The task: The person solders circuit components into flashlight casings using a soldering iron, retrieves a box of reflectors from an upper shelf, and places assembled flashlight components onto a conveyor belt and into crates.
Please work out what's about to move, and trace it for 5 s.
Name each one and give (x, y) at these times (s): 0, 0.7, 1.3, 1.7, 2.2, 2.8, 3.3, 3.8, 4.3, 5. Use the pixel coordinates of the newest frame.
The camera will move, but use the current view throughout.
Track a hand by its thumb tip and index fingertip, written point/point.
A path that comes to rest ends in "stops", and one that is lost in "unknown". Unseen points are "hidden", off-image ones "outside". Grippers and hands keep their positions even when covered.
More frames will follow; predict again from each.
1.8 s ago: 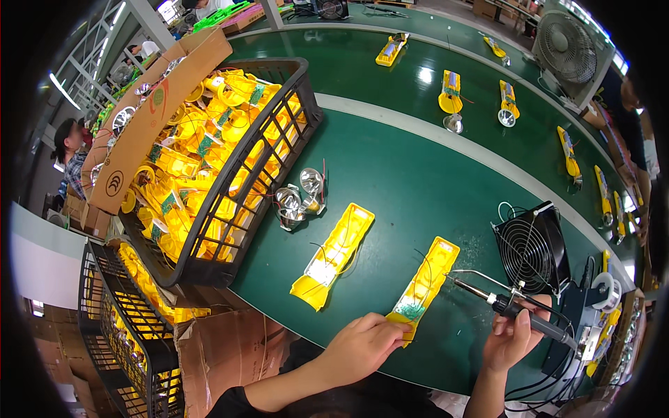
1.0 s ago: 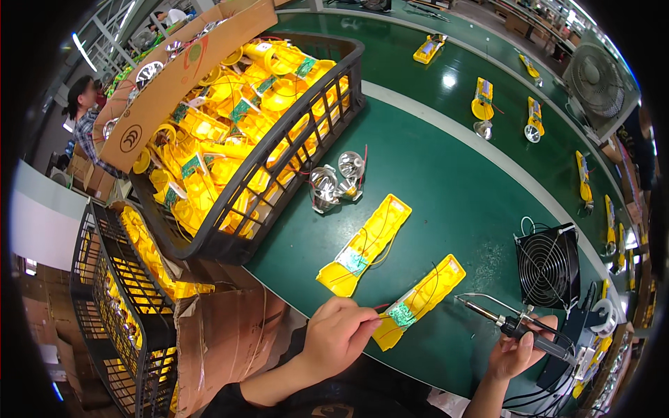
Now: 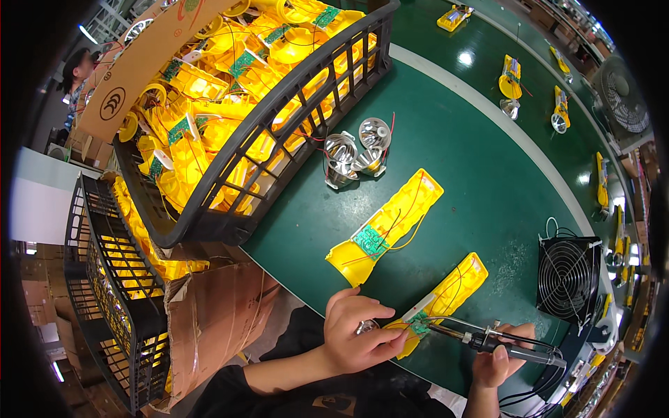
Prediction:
soldering iron: (491, 344) (490, 344) (496, 346) (502, 345) (507, 352) (507, 350) (491, 355) (488, 354) (486, 356) (499, 364)
left hand: (400, 331)/(397, 333) (401, 331)/(398, 332) (400, 330)/(397, 331) (398, 330)/(394, 331) (385, 328)/(385, 314) (382, 323)/(384, 321) (398, 338)/(399, 333) unknown
right hand: (500, 350)/(505, 336) (500, 349)/(506, 336) (507, 350)/(512, 337) (515, 353)/(521, 340) (520, 361)/(525, 346) (520, 354)/(525, 341) (503, 363)/(510, 347) (497, 362)/(505, 345) (496, 365)/(505, 348) (508, 369)/(514, 354)

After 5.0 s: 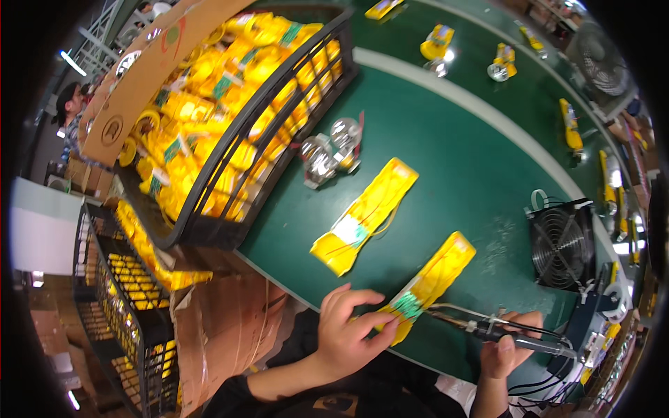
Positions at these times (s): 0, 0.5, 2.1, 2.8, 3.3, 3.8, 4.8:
soldering iron: (498, 334) (525, 318) hidden (530, 308) (530, 312) (529, 306) hidden
yellow flashlight casing with circuit board: (429, 285) (425, 276) (120, 245) hidden hidden hidden hidden
yellow flashlight casing with circuit board and yellow wire: (365, 215) (365, 215) (365, 215) (365, 215) (365, 215) (365, 215) (425, 262)
left hand: (389, 321)/(388, 318) (405, 315)/(388, 295) (120, 261)/(109, 243) (228, 350)/(229, 340) (363, 272)/(327, 213) (307, 169)/(303, 169) (387, 256)/(388, 246)
right hand: (506, 338)/(512, 323) (532, 322)/(535, 312) (533, 268)/(540, 258) (525, 305)/(529, 295) (530, 310)/(533, 302) (529, 302)/(533, 295) (552, 295)/(555, 288)

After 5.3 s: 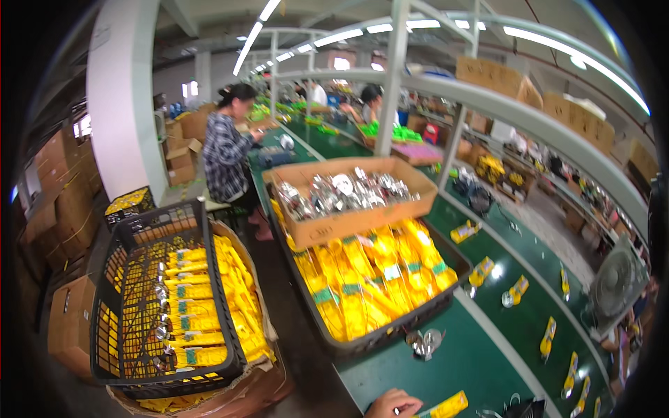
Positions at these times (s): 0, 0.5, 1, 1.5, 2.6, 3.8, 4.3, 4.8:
left hand: (418, 407)/(419, 403) (414, 414)/(412, 412) outside outside outside (411, 416)/(416, 408) outside outside

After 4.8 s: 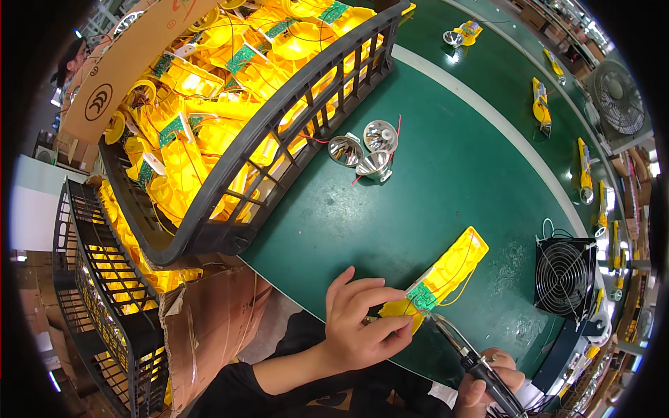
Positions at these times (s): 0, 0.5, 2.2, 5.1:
soldering iron: (479, 368) (472, 360) (499, 377) hidden
left hand: (403, 321)/(403, 320) (400, 320)/(400, 320) (399, 318)/(398, 319) (529, 141)/(503, 114)
right hand: (471, 384)/(494, 369) (461, 376)/(487, 362) (497, 395)/(511, 384) (507, 355)/(512, 346)

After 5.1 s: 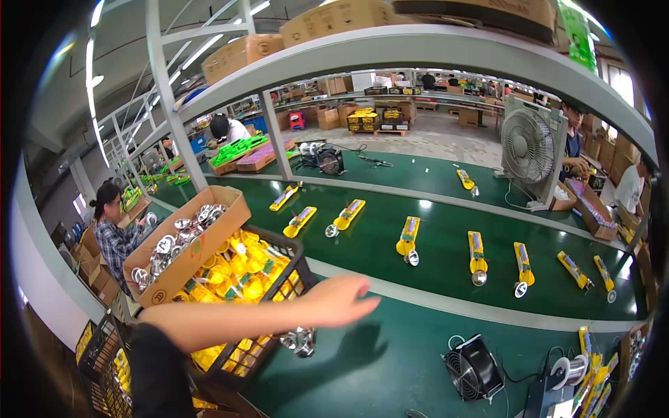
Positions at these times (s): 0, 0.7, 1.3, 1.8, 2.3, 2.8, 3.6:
yellow flashlight assembly with blue battery: (408, 236) (390, 254) (341, 412) (353, 415) outside outside outside
left hand: (374, 304)/(360, 294) (386, 272)/(377, 263) (319, 411)/(327, 395) (341, 415)/(352, 400) outside outside outside

